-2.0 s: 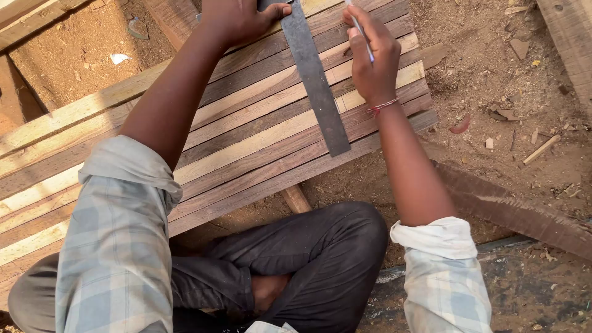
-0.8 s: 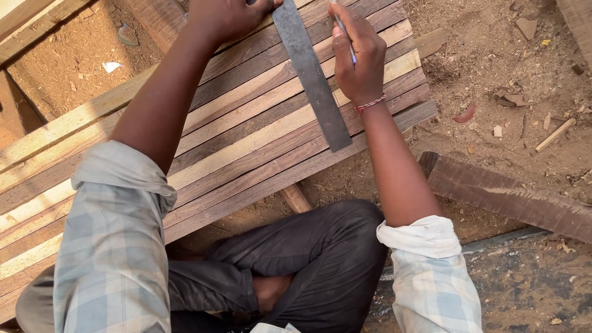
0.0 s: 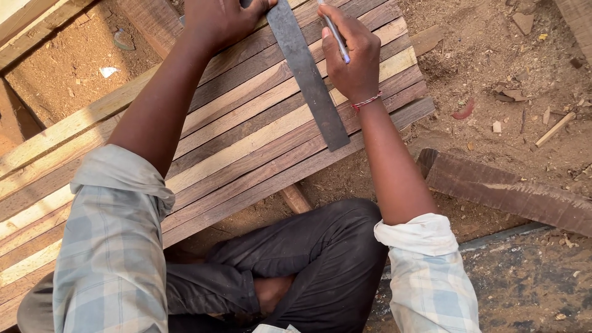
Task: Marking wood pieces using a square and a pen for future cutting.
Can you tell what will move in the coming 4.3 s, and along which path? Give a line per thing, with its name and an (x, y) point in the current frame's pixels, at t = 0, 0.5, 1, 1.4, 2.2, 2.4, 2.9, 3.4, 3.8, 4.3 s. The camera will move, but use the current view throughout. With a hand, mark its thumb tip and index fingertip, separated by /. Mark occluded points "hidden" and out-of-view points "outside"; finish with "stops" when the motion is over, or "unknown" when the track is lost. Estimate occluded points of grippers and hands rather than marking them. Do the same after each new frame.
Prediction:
metal try square: (300, 57) (293, 62) (294, 61) (289, 55) (195, 138) (127, 239) outside outside outside outside
blue and white pen: (334, 31) (324, 26) (319, 37) (325, 60) (316, 71) (310, 74) (303, 75) (298, 70) (240, 58) outside
left hand: (272, 0)/(248, 5) (268, 7)/outside (269, 8)/outside (263, 9)/outside (140, 126)/(112, 116) (52, 264)/(49, 256) outside outside outside outside/(12, 315)
right hand: (327, 28)/(322, 7) (321, 21)/(312, 10) (310, 38)/(305, 34) (316, 74)/(312, 56) (310, 82)/(305, 68) (303, 83)/(300, 72) (294, 79)/(295, 69) (288, 76)/(290, 67) (233, 66)/(238, 61) outside

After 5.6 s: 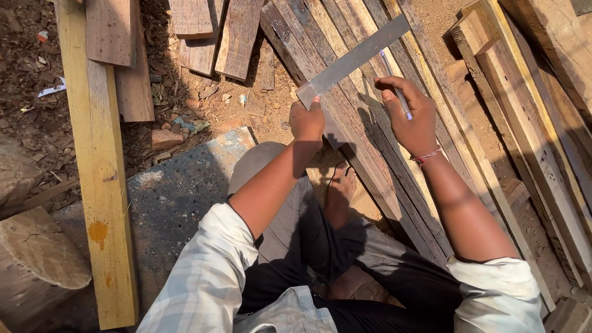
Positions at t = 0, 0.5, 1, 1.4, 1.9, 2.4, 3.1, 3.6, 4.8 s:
metal try square: (339, 69) (334, 68) (331, 73) (333, 75) (324, 65) (322, 77) (320, 78) (324, 75) (318, 64)
blue and white pen: (396, 85) (401, 52) (390, 54) (375, 74) (392, 73) (328, 58) (322, 50) (343, 34) outside
left hand: (318, 98)/(303, 105) (315, 96)/(304, 104) (313, 101)/(301, 110) (316, 100)/(304, 109) (307, 96)/(298, 107) (308, 103)/(298, 109) (307, 103)/(295, 109) (305, 101)/(303, 107) (296, 96)/(283, 104)
right hand: (386, 89)/(379, 81) (395, 49)/(388, 43) (387, 52)/(380, 44) (363, 74)/(364, 66) (378, 79)/(380, 72) (320, 64)/(320, 61) (316, 59)/(316, 56) (340, 42)/(340, 42) outside

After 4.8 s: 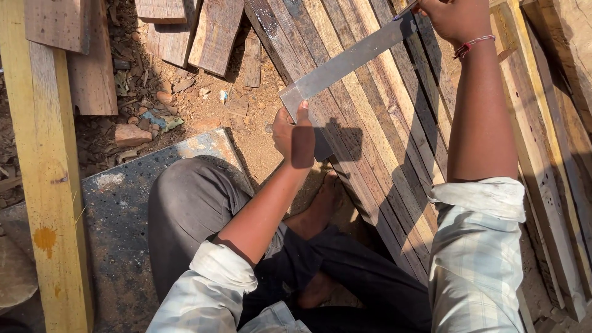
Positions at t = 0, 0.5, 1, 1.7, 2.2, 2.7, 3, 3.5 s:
blue and white pen: (407, 8) (413, 8) (414, 14) (415, 25) (399, 30) (345, 44) (318, 63) (360, 36)
left hand: (304, 104)/(289, 109) (303, 105)/(284, 109) (304, 105)/(290, 109) (305, 101)/(299, 107) (304, 101)/(288, 106) (305, 103)/(297, 113) stops

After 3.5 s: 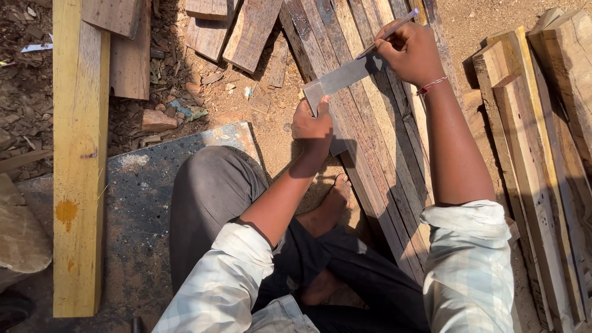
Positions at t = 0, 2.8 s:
right hand: (380, 41)/(380, 39) (486, 33)/(484, 34)

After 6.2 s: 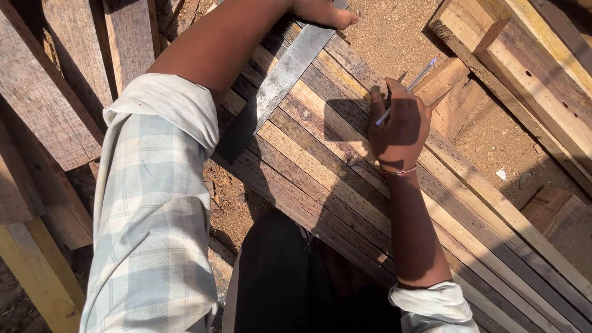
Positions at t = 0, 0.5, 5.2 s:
blue and white pen: (407, 91) (403, 91) (333, 86)
right hand: (373, 94)/(389, 79) (386, 93)/(403, 69) (332, 76)/(332, 65)

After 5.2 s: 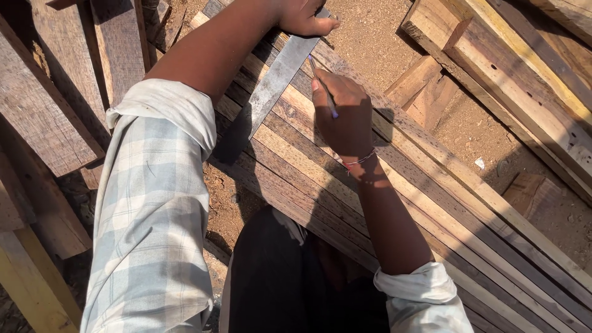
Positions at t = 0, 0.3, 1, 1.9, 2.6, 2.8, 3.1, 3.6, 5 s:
metal try square: hidden hidden (302, 115) (516, 298) outside (538, 331) (514, 320) (474, 298) (541, 312)
blue and white pen: (323, 87) (354, 118) (419, 174) outside outside outside outside outside outside
long pale wooden strip: (446, 155) (446, 155) (446, 155) (463, 152) (449, 134) (456, 133) (399, 145) (377, 173) (401, 180)
right hand: (321, 78)/(320, 67) (354, 112)/(349, 99) (407, 176)/(404, 155) (474, 329)/(462, 314) outside outside outside outside outside

